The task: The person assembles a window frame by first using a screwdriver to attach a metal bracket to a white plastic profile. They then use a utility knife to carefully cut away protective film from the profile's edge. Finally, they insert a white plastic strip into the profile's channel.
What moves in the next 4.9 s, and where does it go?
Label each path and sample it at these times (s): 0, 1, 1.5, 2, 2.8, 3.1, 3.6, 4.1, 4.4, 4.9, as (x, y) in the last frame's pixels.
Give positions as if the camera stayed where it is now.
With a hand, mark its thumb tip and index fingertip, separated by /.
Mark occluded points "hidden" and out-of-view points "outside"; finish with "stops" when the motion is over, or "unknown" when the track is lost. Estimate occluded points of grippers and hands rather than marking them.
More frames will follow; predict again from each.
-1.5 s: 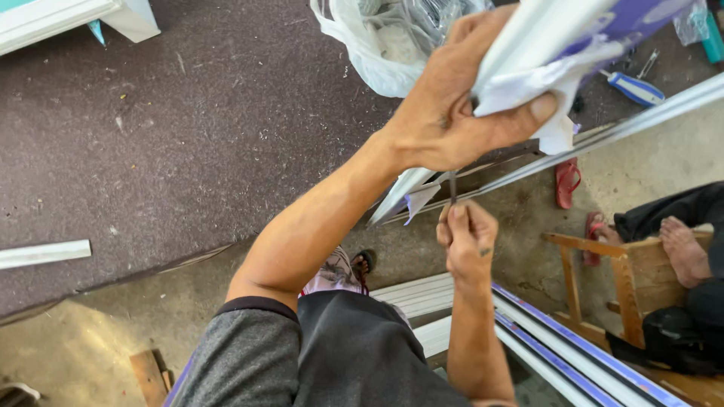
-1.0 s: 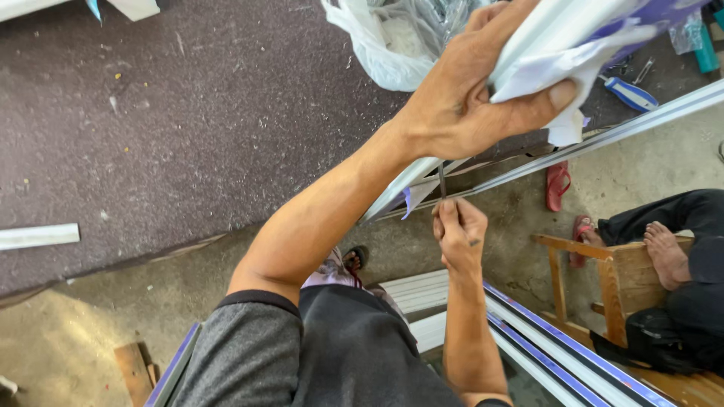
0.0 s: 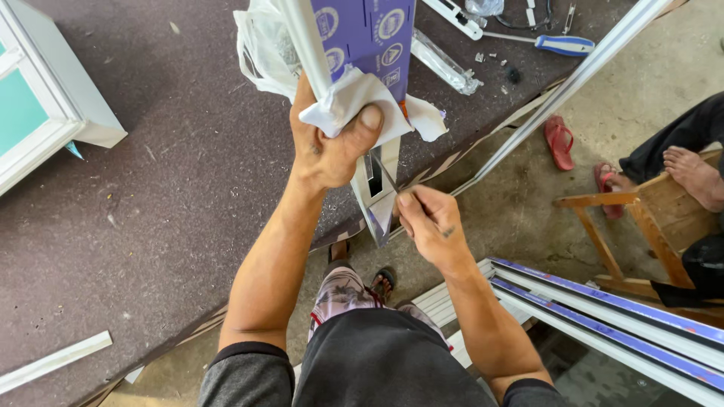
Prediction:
white window frame with purple protective film: (364, 74) (324, 83) (297, 84) (294, 87) (317, 70) (351, 48) (422, 37) (440, 38) (448, 26) (450, 21)
thin metal file with black handle: (391, 183) (387, 201) (379, 223) (366, 215) (395, 201) (395, 190) (454, 149) (455, 136) (460, 123) (444, 128)
left hand: (375, 121)/(355, 66) (354, 122)/(350, 78) (347, 129)/(340, 79) (347, 125)/(335, 73) (355, 111)/(337, 49) (369, 87)/(348, 21) (444, 70)/(432, 29) (469, 52)/(456, 1) (478, 44)/outside (477, 64)/(471, 9)
right hand: (404, 209)/(398, 228) (390, 218)/(384, 234) (379, 225)/(375, 242) (380, 225)/(376, 243) (386, 213)/(379, 212) (405, 210)/(403, 185) (485, 187)/(470, 158) (519, 190)/(475, 142) (527, 183)/(482, 125) (528, 180)/(483, 132)

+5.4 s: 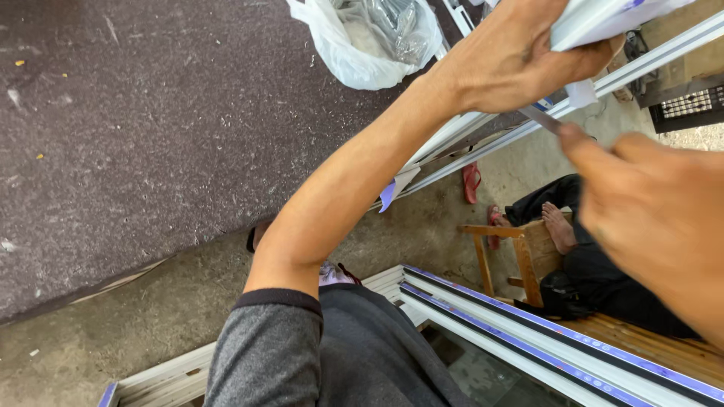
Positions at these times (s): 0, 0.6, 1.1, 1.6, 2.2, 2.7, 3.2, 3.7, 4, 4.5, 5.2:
white window frame with purple protective film: (594, 23) (603, 14) (587, 17) (592, 11) (590, 5) (586, 4) (561, 12) (467, 20) (482, 7) (462, 8) (441, 6)
thin metal file with black handle: (549, 122) (551, 117) (514, 117) (503, 112) (498, 112) (547, 110) (463, 136) (415, 205) (383, 204) (394, 198) (416, 191)
left hand: (596, 58)/(611, 24) (618, 48)/(633, 1) (599, 46)/(612, 13) (599, 47)/(610, 14) (595, 44)/(606, 6) (590, 45)/outside (574, 38)/(582, 2) (477, 50)/(474, 11) (492, 66)/(486, 37) (477, 58)/(469, 19) (464, 59)/(443, 29)
right hand: (571, 173)/(551, 127) (598, 178)/(578, 137) (576, 151)/(548, 125) (554, 145)/(529, 119) (548, 142)/(523, 120) (578, 144)/(552, 128) (494, 169)/(477, 144) (423, 217)/(411, 217) (394, 215)/(381, 213) (402, 199)/(394, 214) (425, 181)/(418, 200)

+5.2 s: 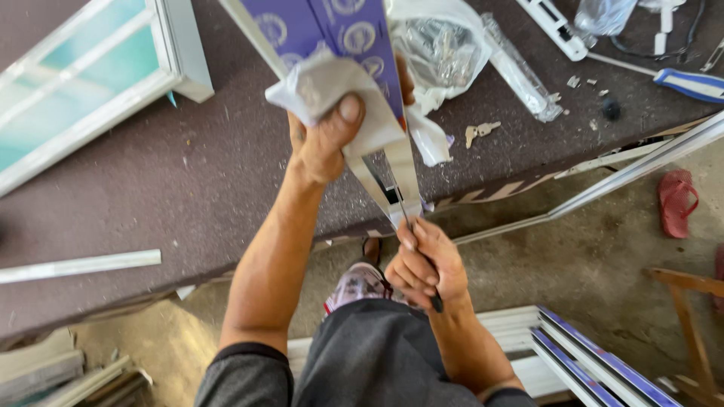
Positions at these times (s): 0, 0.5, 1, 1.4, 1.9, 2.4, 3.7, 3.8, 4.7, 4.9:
white window frame with purple protective film: (337, 62) (352, 48) (364, 47) (372, 51) (393, 40) (437, 24) (421, 46) (409, 48) (367, 52) (378, 50)
thin metal file with black handle: (409, 228) (413, 211) (417, 215) (424, 224) (432, 186) (439, 208) (438, 218) (432, 227) (415, 199) (428, 228)
left hand: (357, 108)/(379, 70) (373, 102)/(395, 73) (380, 105)/(400, 66) (383, 110)/(394, 63) (404, 103)/(411, 53) (446, 90)/(444, 21) (429, 99)/(434, 37) (418, 100)/(421, 44) (384, 116)/(409, 76) (391, 114)/(406, 65)
right hand: (422, 218)/(410, 239) (423, 206)/(413, 227) (430, 206)/(421, 225) (432, 201)/(426, 221) (440, 202)/(438, 220) (459, 195)/(454, 211) (453, 202)/(448, 218) (447, 206)/(442, 224) (425, 209)/(421, 227) (432, 208)/(429, 225)

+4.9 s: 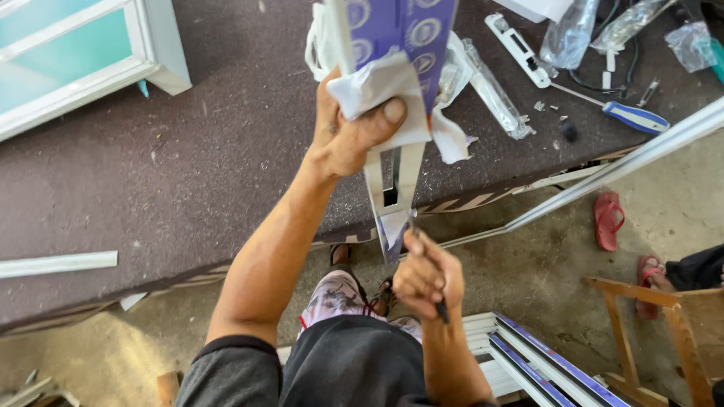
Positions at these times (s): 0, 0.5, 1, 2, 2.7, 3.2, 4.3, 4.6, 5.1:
white window frame with purple protective film: (390, 57) (403, 54) (430, 49) (451, 46) (392, 70) (386, 64) (381, 63) (383, 64) (398, 65)
thin metal file with black handle: (415, 232) (417, 193) (429, 219) (440, 178) (410, 244) (412, 234) (403, 210) (407, 200) (415, 229)
left hand: (402, 116)/(412, 74) (410, 111)/(413, 70) (430, 112)/(434, 61) (448, 109)/(449, 41) (407, 95)/(416, 68) (400, 109)/(415, 85) (399, 110)/(413, 87) (402, 112)/(412, 88) (410, 114)/(413, 76)
right hand: (419, 213)/(417, 229) (421, 207)/(420, 221) (437, 201)/(437, 217) (449, 191)/(445, 201) (417, 233)/(412, 249) (411, 222)/(410, 238) (414, 217)/(410, 233) (415, 214)/(413, 230) (422, 207)/(421, 222)

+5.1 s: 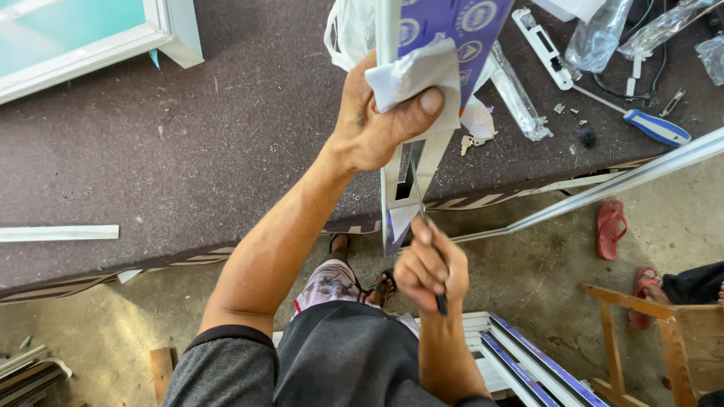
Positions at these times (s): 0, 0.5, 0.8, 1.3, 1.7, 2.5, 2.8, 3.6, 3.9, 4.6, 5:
white window frame with purple protective film: (428, 51) (441, 54) (463, 49) (444, 80) (409, 86) (400, 82) (403, 78) (404, 79) (401, 74) (437, 59) (441, 68)
thin metal file with black handle: (425, 224) (442, 197) (434, 233) (429, 251) (410, 229) (409, 244) (409, 241) (404, 232) (408, 219) (445, 197) (490, 216)
left hand: (436, 103)/(441, 64) (450, 100)/(449, 59) (470, 93)/(469, 50) (459, 99)/(463, 84) (421, 109)/(434, 82) (415, 125)/(431, 88) (419, 122)/(435, 79) (416, 128)/(441, 88) (417, 126)/(438, 88) (441, 118)/(447, 68) (441, 122)/(451, 80)
right hand: (434, 202)/(432, 217) (444, 204)/(440, 220) (444, 223)/(444, 236) (437, 246)/(431, 261) (421, 233)/(413, 247) (417, 222)/(407, 237) (419, 225)/(409, 240) (416, 225)/(406, 240) (420, 219)/(410, 235) (448, 210)/(445, 223) (488, 211)/(471, 213)

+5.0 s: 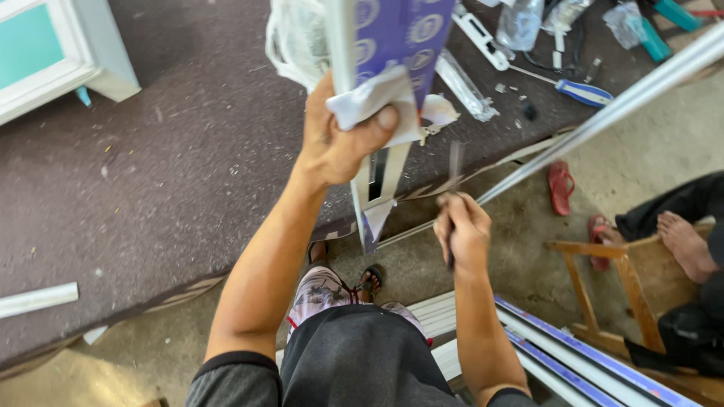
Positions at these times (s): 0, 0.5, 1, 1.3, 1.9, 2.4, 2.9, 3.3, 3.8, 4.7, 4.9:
white window frame with purple protective film: (385, 68) (347, 73) (375, 42) (383, 55) (380, 42) (391, 43) (426, 41) (446, 37) (455, 42) (458, 65) (458, 65)
thin metal file with black handle: (454, 198) hidden hidden hidden hidden hidden hidden hidden (378, 122) stops
white sliding window latch: (481, 38) (481, 38) (476, 25) (485, 29) (484, 106) (430, 198) (391, 181) (396, 178) (410, 168) (410, 175) (416, 179)
left hand: (394, 119)/(395, 78) (373, 142)/(379, 122) (375, 153)/(377, 120) (381, 146)/(393, 125) (382, 96)/(387, 70) (394, 86)/(399, 52) (430, 91)/(430, 30) (454, 93)/outside (469, 96)/(474, 1) (486, 102)/(473, 2) (489, 101)/(474, 4)
right hand: (451, 194)/(436, 198) (424, 104)/(424, 98) (470, 44)/(485, 23) (482, 26)/(493, 11) (468, 117)/(458, 105) (433, 197)/(444, 175) (401, 189)/(413, 172) (419, 185)/(430, 174) (427, 175)/(440, 173) (425, 177)/(441, 172) (440, 180)/(454, 175)

